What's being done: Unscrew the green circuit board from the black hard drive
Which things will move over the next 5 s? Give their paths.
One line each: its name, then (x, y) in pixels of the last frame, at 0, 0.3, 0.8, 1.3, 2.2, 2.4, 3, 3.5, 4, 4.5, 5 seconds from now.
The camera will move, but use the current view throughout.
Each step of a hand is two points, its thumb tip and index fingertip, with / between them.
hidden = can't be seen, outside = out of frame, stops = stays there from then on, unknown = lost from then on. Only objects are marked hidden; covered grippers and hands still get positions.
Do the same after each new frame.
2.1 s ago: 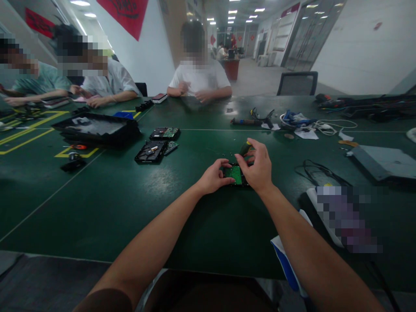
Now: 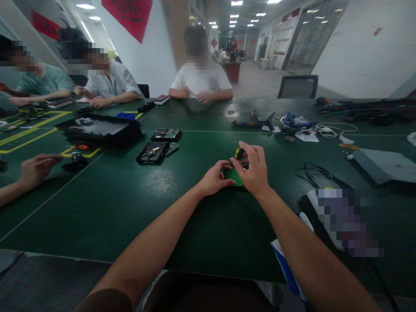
left hand: (235, 183)/(231, 163) (235, 182)/(231, 163) (235, 183)/(233, 163) (231, 173)/(229, 162) (236, 182)/(231, 167) (236, 183)/(231, 168) (233, 182)/(227, 169) stops

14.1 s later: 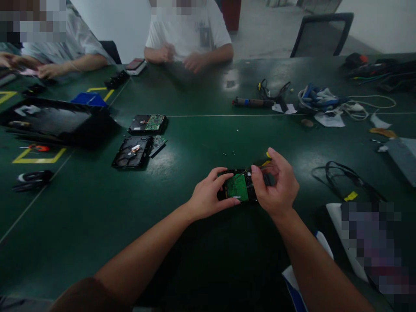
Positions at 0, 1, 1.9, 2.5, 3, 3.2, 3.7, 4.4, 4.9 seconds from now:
yellow and black screwdriver: (263, 161) (261, 161) (259, 163) (257, 169) (261, 167) (258, 172) stops
right hand: (254, 169)/(271, 149) (252, 173)/(269, 152) (251, 173)/(268, 150) (248, 175)/(260, 156) (253, 174)/(263, 153) (249, 176)/(258, 158) (248, 177)/(256, 160) (252, 179)/(258, 155) (251, 177)/(260, 151)

